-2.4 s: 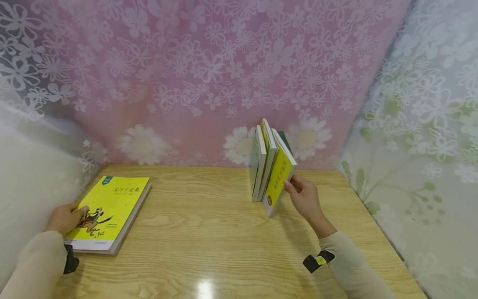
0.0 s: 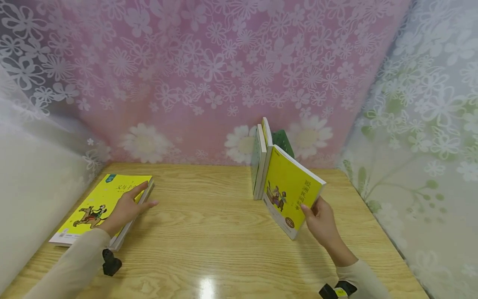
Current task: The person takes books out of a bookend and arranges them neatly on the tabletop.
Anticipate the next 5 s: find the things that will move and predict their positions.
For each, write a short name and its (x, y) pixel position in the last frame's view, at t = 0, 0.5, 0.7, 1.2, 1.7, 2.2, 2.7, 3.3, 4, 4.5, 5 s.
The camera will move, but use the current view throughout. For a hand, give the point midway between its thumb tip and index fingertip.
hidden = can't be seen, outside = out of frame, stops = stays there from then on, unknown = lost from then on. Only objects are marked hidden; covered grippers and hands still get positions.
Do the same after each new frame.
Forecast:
yellow book with two folk figures and a chest on the cover: (291, 191) (289, 200) (285, 203) (269, 209) (249, 214) (239, 217) (234, 215) (222, 208) (185, 197) (153, 191) (114, 193)
left hand: (159, 190) (179, 192) (189, 196) (214, 201) (225, 205) (228, 218) (224, 218) (211, 212) (177, 204) (141, 200) (105, 194)
right hand: (305, 199) (305, 206) (302, 207) (288, 210) (273, 215) (264, 216) (260, 211) (267, 201) (288, 180) (286, 172) (286, 167)

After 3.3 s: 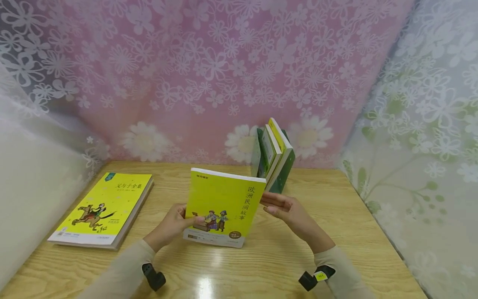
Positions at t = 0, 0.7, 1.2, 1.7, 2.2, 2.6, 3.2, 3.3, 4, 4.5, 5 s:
yellow book with two folk figures and a chest on the cover: (223, 208) (186, 197) (153, 190) (115, 192) (99, 200) (104, 202) (110, 206) (110, 205) (109, 207) stops
yellow book with a red and blue mythical figure on the cover: (280, 154) (280, 154) (280, 154) (280, 154) (280, 154) (280, 154) (280, 154) (280, 154) (279, 159) (282, 166) (282, 166)
left hand: (212, 212) (177, 203) (141, 199) (105, 192) (92, 195) unknown
right hand: (269, 201) (289, 180) (287, 172) (287, 167) (284, 166) (282, 165) (281, 166) (281, 165) (284, 168) (286, 175) (284, 175)

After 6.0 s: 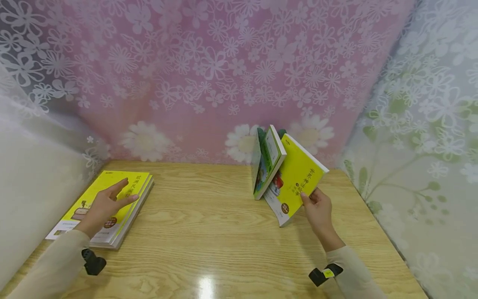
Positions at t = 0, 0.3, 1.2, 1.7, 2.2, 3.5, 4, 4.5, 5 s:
yellow book with a red and blue mythical figure on the cover: (294, 179) (299, 185) (303, 201) (287, 206) (266, 204) (243, 207) (225, 208) (194, 204) (164, 201)
left hand: (138, 185) (152, 187) (187, 193) (206, 195) (227, 197) (222, 199) (206, 200) (176, 199) (141, 199)
right hand: (306, 190) (313, 195) (324, 207) (308, 209) (288, 207) (269, 205) (278, 197) (284, 190) (282, 182)

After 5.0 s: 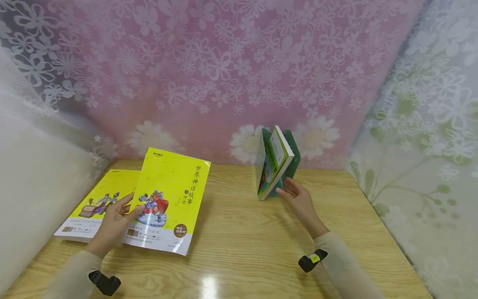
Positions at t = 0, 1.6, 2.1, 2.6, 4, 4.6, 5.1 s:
yellow book with a red and blue mythical figure on the cover: (169, 200) (105, 193) (109, 199) hidden (111, 202) stops
green book with a cartoon cover: (276, 162) (275, 163) (276, 163) (275, 163) (275, 163) (280, 168) (285, 175)
left hand: (146, 197) (86, 187) (91, 195) unknown
right hand: (287, 183) (280, 171) (280, 172) (279, 171) (280, 172) (285, 177) (295, 184)

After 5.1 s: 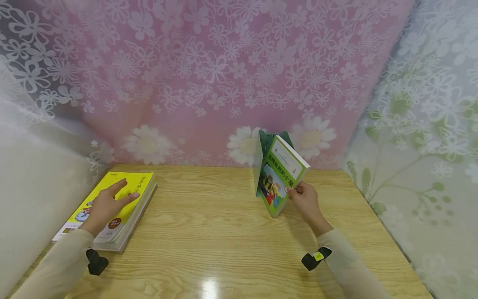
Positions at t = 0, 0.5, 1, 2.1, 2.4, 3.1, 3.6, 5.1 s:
green book with a cartoon cover: (282, 176) (286, 184) (288, 193) (259, 202) (249, 205) (234, 210) (225, 212) hidden
left hand: (139, 185) (158, 188) (176, 195) (210, 202) (220, 203) (223, 210) (214, 211) unknown
right hand: (292, 184) (301, 190) (308, 195) (283, 202) (272, 203) (259, 206) (251, 206) (297, 180)

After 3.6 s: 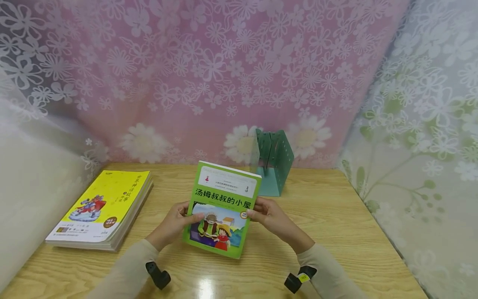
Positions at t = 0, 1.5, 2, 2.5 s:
right hand: (248, 204) (293, 178) (308, 172) unknown

